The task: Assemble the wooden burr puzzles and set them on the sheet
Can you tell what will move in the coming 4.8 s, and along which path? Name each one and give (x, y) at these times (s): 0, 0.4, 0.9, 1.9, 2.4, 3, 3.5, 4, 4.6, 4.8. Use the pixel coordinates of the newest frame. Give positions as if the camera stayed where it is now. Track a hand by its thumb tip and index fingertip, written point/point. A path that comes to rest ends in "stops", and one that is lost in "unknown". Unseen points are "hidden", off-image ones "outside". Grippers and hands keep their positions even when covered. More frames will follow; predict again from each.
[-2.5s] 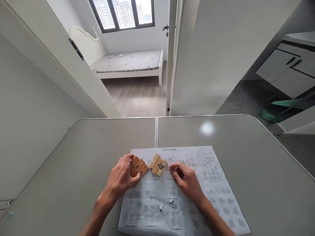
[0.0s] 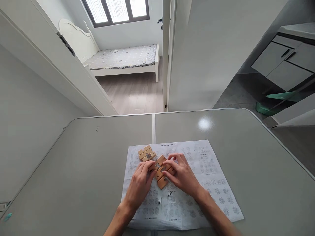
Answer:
dark wooden plank with side notch: (159, 163) (161, 166) (161, 156) (172, 158) (171, 157) (169, 157) (169, 158) (171, 157) (166, 154) (161, 152)
dark wooden plank with slot: (163, 171) (166, 176) (178, 158) (181, 151) (181, 154) (176, 154) (175, 154) (170, 156) (167, 155) (162, 151)
left hand: (153, 170)/(156, 164) (155, 172)/(159, 170) (156, 161)/(159, 162) (170, 161)/(172, 162) (169, 161)/(171, 160) (168, 160)/(170, 160) (168, 160)/(171, 160) (169, 161)/(172, 161) (163, 156)/(167, 160) (158, 154)/(161, 159)
right hand: (165, 172)/(163, 166) (164, 181)/(168, 171) (175, 159)/(177, 163) (184, 153)/(176, 146) (177, 162)/(177, 144) (173, 162)/(173, 146) (173, 163)/(172, 147) (173, 164)/(168, 149) (172, 163)/(173, 150) (163, 179)/(169, 177)

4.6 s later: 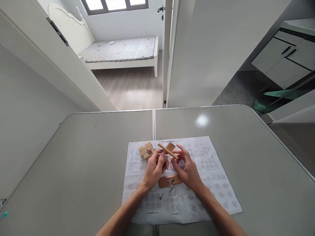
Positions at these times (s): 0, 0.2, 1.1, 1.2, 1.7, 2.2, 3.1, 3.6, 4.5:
dark wooden plank with side notch: (167, 151) (162, 149) (161, 149) (161, 149) (167, 152) (168, 153) (172, 155) (172, 154) (201, 141)
dark wooden plank with slot: (168, 151) (163, 148) (162, 147) (162, 147) (166, 150) (168, 150) (173, 153) (172, 154) (201, 141)
dark wooden plank with T-shaped cutout: (170, 181) (169, 181) (179, 169) (179, 165) (178, 153) (175, 153) (172, 152) (171, 154) (201, 141)
left hand: (165, 152)/(168, 156) (160, 150)/(162, 156) (159, 149)/(162, 153) (159, 149)/(163, 153) (164, 152)/(168, 158) (166, 154)/(169, 162) (170, 161)/(176, 163) (167, 158)/(172, 164) (165, 152)/(173, 151)
right hand: (174, 160)/(175, 146) (164, 175)/(170, 173) (177, 160)/(177, 167) (182, 156)/(179, 162) (183, 156)/(179, 150) (182, 154)/(175, 148) (180, 155)/(176, 154) (180, 157)/(176, 156) (198, 144)/(198, 144)

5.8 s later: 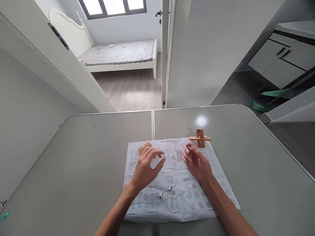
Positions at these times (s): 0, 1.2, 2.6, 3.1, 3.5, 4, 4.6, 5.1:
light notched wooden block: (144, 147) (158, 155) (151, 157) (157, 155) (158, 152) (159, 153) (162, 156) (159, 154)
light notched wooden block: (145, 151) (160, 160) (185, 151) (180, 152) (179, 148) (178, 150) (173, 158) (165, 154)
light notched wooden block: hidden (165, 162) (172, 165) (172, 165) (172, 165) (172, 165) (172, 165) (173, 162)
left hand: (164, 159)/(164, 156) (162, 167)/(156, 156) (145, 145)/(157, 162) (153, 148)/(164, 154) (160, 153)/(166, 148) (159, 154)/(160, 158) (158, 158)/(162, 149) (159, 156)/(161, 152)
right hand: (191, 146)/(188, 146) (182, 152)/(179, 152) (188, 149)/(179, 148) (184, 148)/(175, 150) (183, 149)/(176, 142) (182, 150)/(175, 145) (177, 156)/(171, 155) (169, 167)/(170, 155)

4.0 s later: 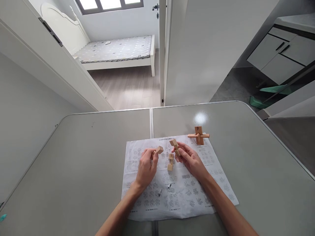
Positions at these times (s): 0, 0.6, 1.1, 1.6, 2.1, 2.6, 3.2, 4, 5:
light notched wooden block: (157, 151) (160, 154) (157, 152) (156, 151) (162, 156) (162, 156) (162, 156) (161, 158) (159, 157)
light notched wooden block: (176, 147) (171, 157) (163, 152) (161, 154) (164, 158) (165, 158) (169, 160) (168, 161) (169, 163)
light notched wooden block: (170, 163) (170, 163) (171, 160) (174, 158) (174, 153) (171, 156) (167, 162) (166, 161) (163, 161)
left hand: (157, 153)/(159, 156) (157, 156)/(160, 147) (157, 154)/(159, 150) (149, 149)/(152, 147) (157, 154)/(156, 149) (159, 154)/(159, 150) (162, 157)/(163, 151) (166, 161)/(165, 150) (162, 156)/(164, 150)
right hand: (180, 148)/(173, 143) (176, 154)/(170, 153) (167, 165)/(168, 153) (167, 164)/(170, 149) (168, 162)/(172, 144) (166, 165)/(168, 145) (165, 168)/(166, 151) (164, 168)/(163, 155) (162, 169)/(167, 150)

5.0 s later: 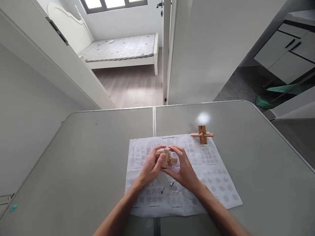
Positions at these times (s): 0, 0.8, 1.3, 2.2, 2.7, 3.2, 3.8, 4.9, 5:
light notched wooden block: (161, 154) (157, 155) (158, 155) (164, 160) (162, 157) (163, 158) (170, 163) (175, 167) (173, 164)
light notched wooden block: (172, 161) (167, 156) (169, 150) (172, 163) (174, 156) (179, 154) (175, 163) (175, 167) (174, 164)
light notched wooden block: (165, 159) (156, 148) (157, 148) (164, 151) (162, 149) (162, 150) (170, 158) (174, 161) (172, 159)
left hand: (165, 154)/(167, 148) (153, 145)/(158, 143) (154, 145)/(156, 145) (161, 150)/(165, 148) (158, 148)/(162, 146) (158, 151)/(161, 146) (168, 160)/(170, 153) (178, 179)/(177, 157) (177, 176)/(174, 153)
right hand: (164, 167)/(169, 148) (168, 158)/(164, 155) (175, 152)/(175, 149) (172, 158)/(166, 154) (174, 160)/(171, 152) (181, 151)/(171, 145) (173, 163)/(167, 149) (176, 163)/(167, 150) (177, 158)/(167, 150)

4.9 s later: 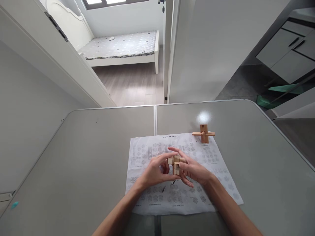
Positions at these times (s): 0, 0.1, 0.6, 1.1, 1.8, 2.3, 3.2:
light notched wooden block: (176, 165) (175, 163) (171, 159) (172, 159) (184, 142) (189, 139) (188, 138)
light notched wooden block: (177, 166) (175, 163) (171, 156) (172, 161) (184, 142) (189, 139) (188, 138)
light notched wooden block: (176, 160) (174, 158) (172, 155) (172, 158) (184, 142) (189, 139) (188, 138)
left hand: (179, 178)/(178, 155) (178, 175)/(175, 152) (175, 171)/(173, 150) (177, 171)/(174, 151) (170, 159)/(168, 146) (171, 158)/(171, 150) (171, 157)/(172, 154)
right hand: (177, 162)/(168, 149) (178, 156)/(168, 149) (176, 158)/(180, 163) (177, 157)/(183, 168) (187, 145)/(188, 156) (191, 141)/(191, 149) (177, 152)/(177, 157)

